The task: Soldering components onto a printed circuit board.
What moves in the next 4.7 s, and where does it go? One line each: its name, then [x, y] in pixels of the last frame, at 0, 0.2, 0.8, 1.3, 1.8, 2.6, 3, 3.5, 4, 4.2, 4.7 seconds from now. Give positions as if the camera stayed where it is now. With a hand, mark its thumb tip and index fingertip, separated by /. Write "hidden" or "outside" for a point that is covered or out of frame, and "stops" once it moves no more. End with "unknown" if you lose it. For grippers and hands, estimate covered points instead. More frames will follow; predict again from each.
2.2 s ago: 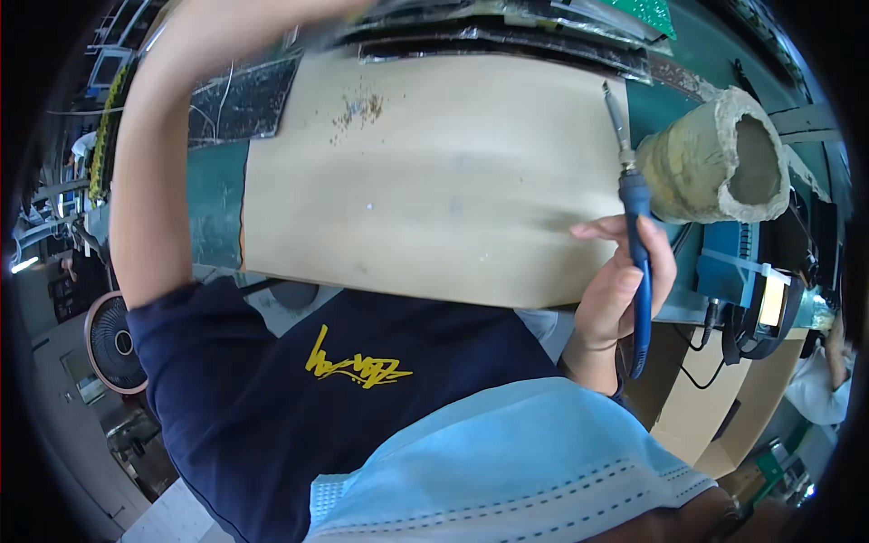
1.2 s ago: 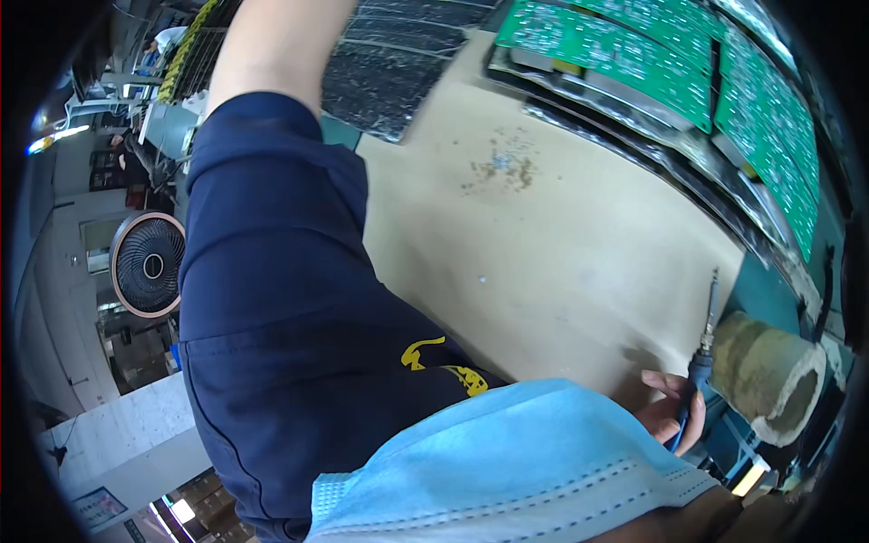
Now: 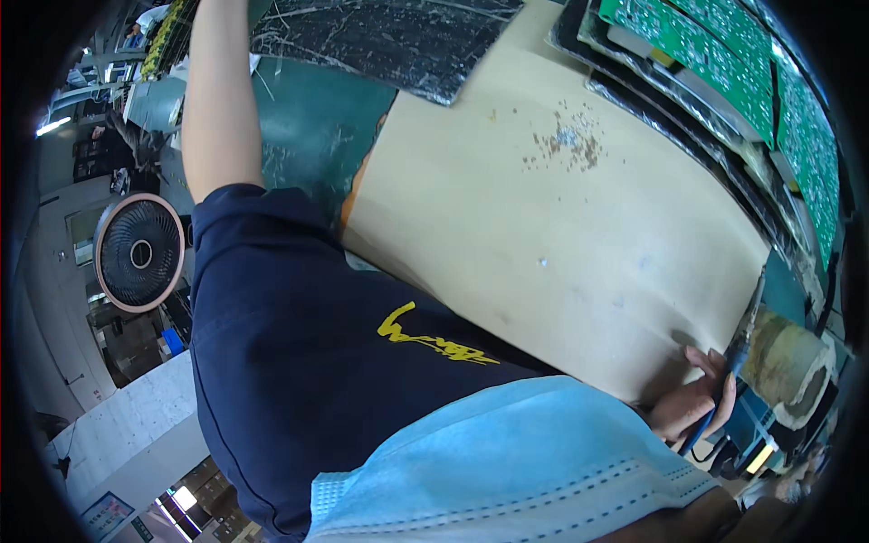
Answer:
blue-handled soldering iron: [736, 361] [730, 366] [708, 333] [695, 336] [761, 440] [679, 237] [658, 229] stops
thin silver solder wire: hidden [280, 149] [348, 259] [464, 235] [614, 207] [365, 123] [380, 128] stops
right hand: [706, 412]/[734, 376] [694, 421]/[724, 386] [613, 352]/[685, 339] [635, 369]/[675, 348] [723, 459]/[755, 449] [698, 291]/[702, 242] [669, 278]/[674, 238] [661, 270]/[664, 237] stops

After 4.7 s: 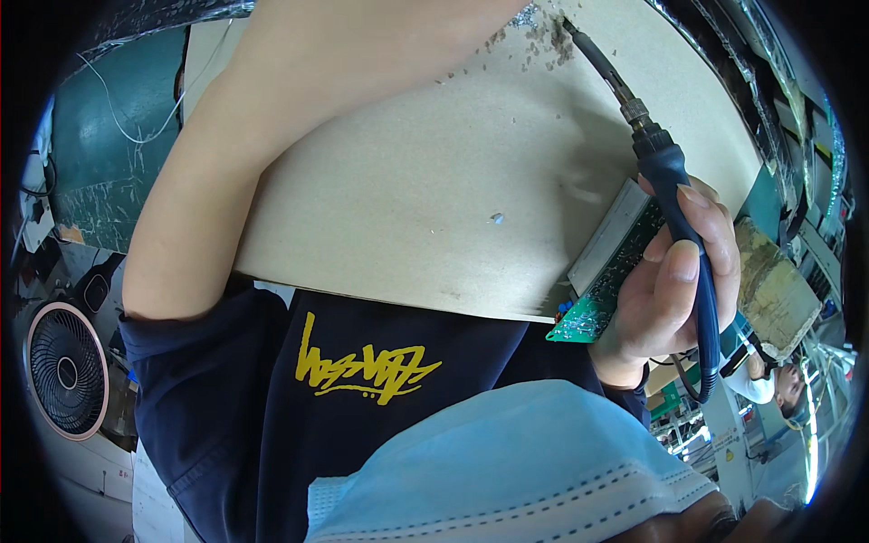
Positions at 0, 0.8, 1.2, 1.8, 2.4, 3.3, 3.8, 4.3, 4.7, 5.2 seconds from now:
blue-handled soldering iron: [661, 166] [702, 274] [698, 278] [696, 331] [645, 356] [624, 362] stops
thin silver solder wire: [143, 141] [100, 140] [92, 141] hidden [444, 198] [490, 219] [459, 188] [471, 201] [483, 211] [468, 196]
right hand: [673, 247]/[676, 188] [700, 351]/[718, 274] [691, 336]/[705, 281] [687, 377]/[703, 338] [635, 415]/[646, 383] [611, 428]/[624, 394] stops

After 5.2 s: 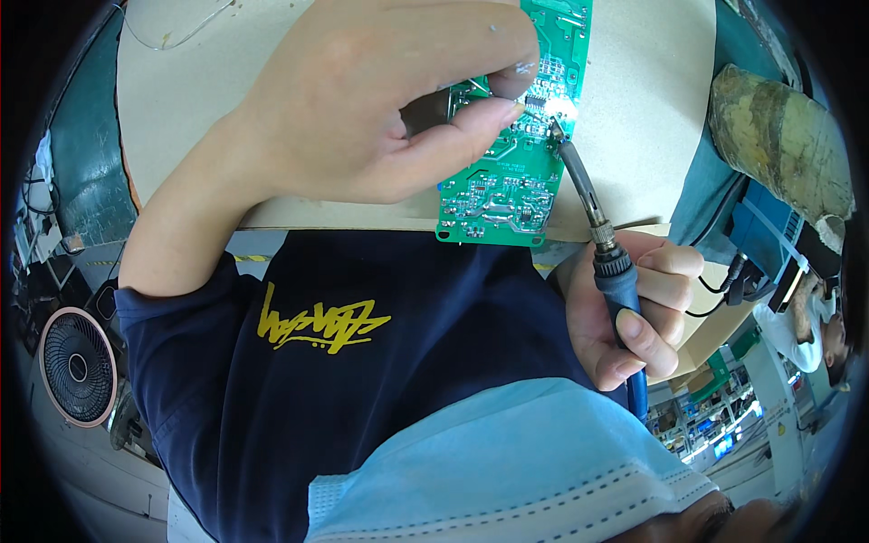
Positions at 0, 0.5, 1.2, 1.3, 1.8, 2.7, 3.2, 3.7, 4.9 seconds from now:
blue-handled soldering iron: [615, 276] [629, 277] [610, 293] [607, 293] [619, 301] [696, 148] [675, 220] [691, 171] [715, 240]
thin silver solder wire: [176, 46] [176, 46] [174, 50] [174, 51] [174, 50] [188, 163] [200, 182] [385, 184] [533, 173]
right hand: [613, 390]/[622, 327] [630, 385]/[636, 323] [592, 407]/[604, 350] [587, 400]/[599, 348] [594, 411]/[609, 353] [625, 266]/[644, 189] [593, 230]/[627, 294] [642, 190]/[663, 212] [668, 255]/[684, 278]

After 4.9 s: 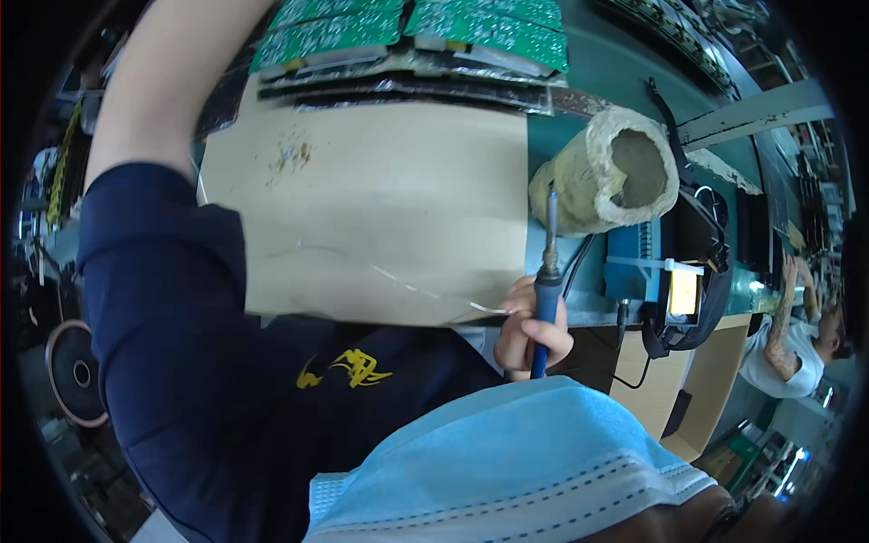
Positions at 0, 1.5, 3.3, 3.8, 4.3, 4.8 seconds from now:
blue-handled soldering iron: [547, 289] [544, 267] [626, 300] [537, 223] [416, 196] [394, 180]
green circuit board: hidden hidden hidden [317, 214] [401, 255] [352, 241]
thin silver solder wire: [394, 277] [373, 225] hidden hidden hidden hidden
right hand: [512, 314]/[525, 324] [512, 290]/[528, 300] [580, 330]/[605, 309] [528, 277]/[529, 250] [389, 256]/[397, 211] [387, 241]/[377, 204]

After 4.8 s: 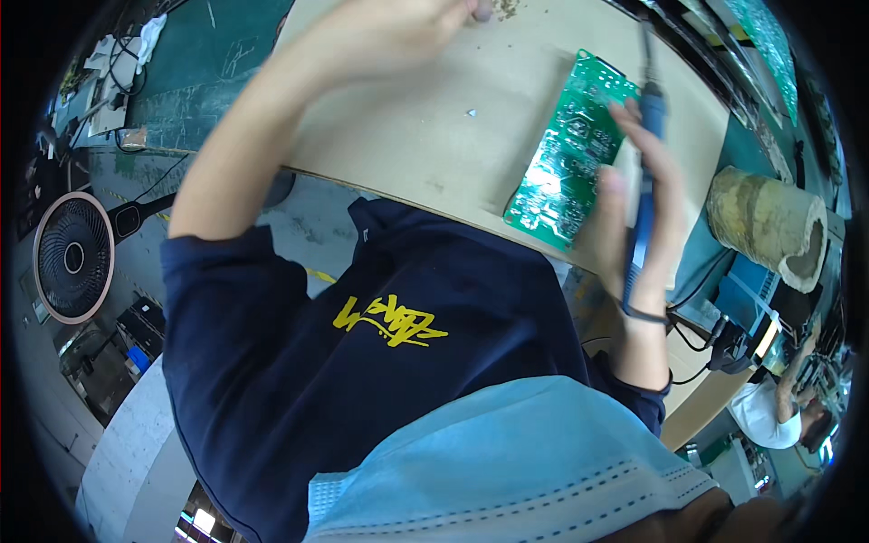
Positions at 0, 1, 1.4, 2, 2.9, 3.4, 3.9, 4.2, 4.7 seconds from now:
blue-handled soldering iron: [652, 111] [618, 64] [627, 32] [608, 52] [576, 50] [572, 47] [570, 48] [576, 50] [679, 160]
left hand: [483, 8]/[482, 14] [443, 44]/[452, 28] outside outside outside outside outside outside [481, 30]/[499, 8]
right hand: [602, 166]/[619, 123] [668, 116]/[635, 65] [688, 53]/[658, 28] [653, 81]/[636, 66] [596, 79]/[595, 54] [587, 78]/[591, 54] [584, 80]/[586, 54] [596, 80]/[594, 57] [731, 248]/[711, 174]

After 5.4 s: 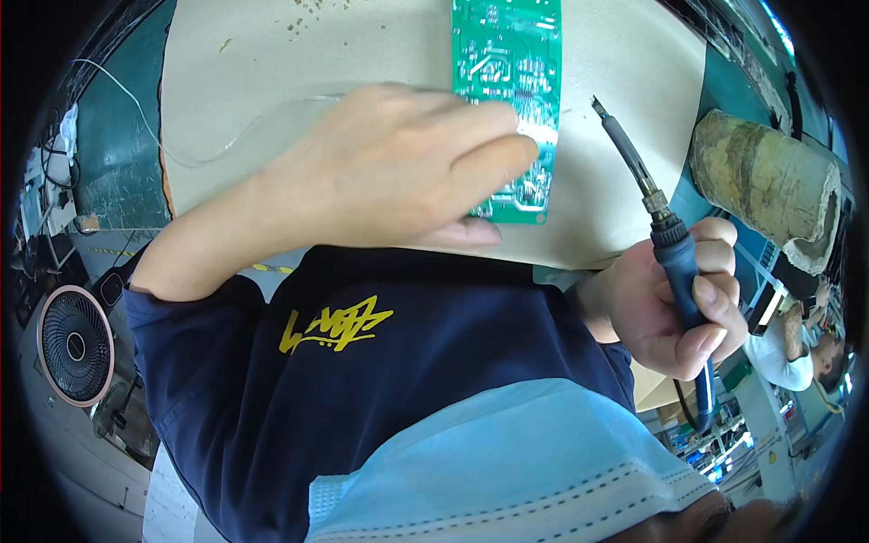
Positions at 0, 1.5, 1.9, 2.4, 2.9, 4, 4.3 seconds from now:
blue-handled soldering iron: [673, 248] [617, 241] stops
green circuit board: [508, 95] [508, 115] stops
thin silver solder wire: [217, 156] [237, 89] [239, 86] stops
left hand: [473, 228]/[510, 160] [494, 92]/[492, 78] [497, 92]/[495, 79] [491, 90]/[489, 77] [488, 92]/[491, 76] [489, 96]/[482, 83] [483, 95]/[479, 83]
right hand: [704, 351]/[702, 289] [640, 363]/[638, 281] [639, 357]/[636, 281] [640, 354]/[639, 284] [644, 367]/[643, 288] [644, 357]/[642, 283] [641, 358]/[640, 285]

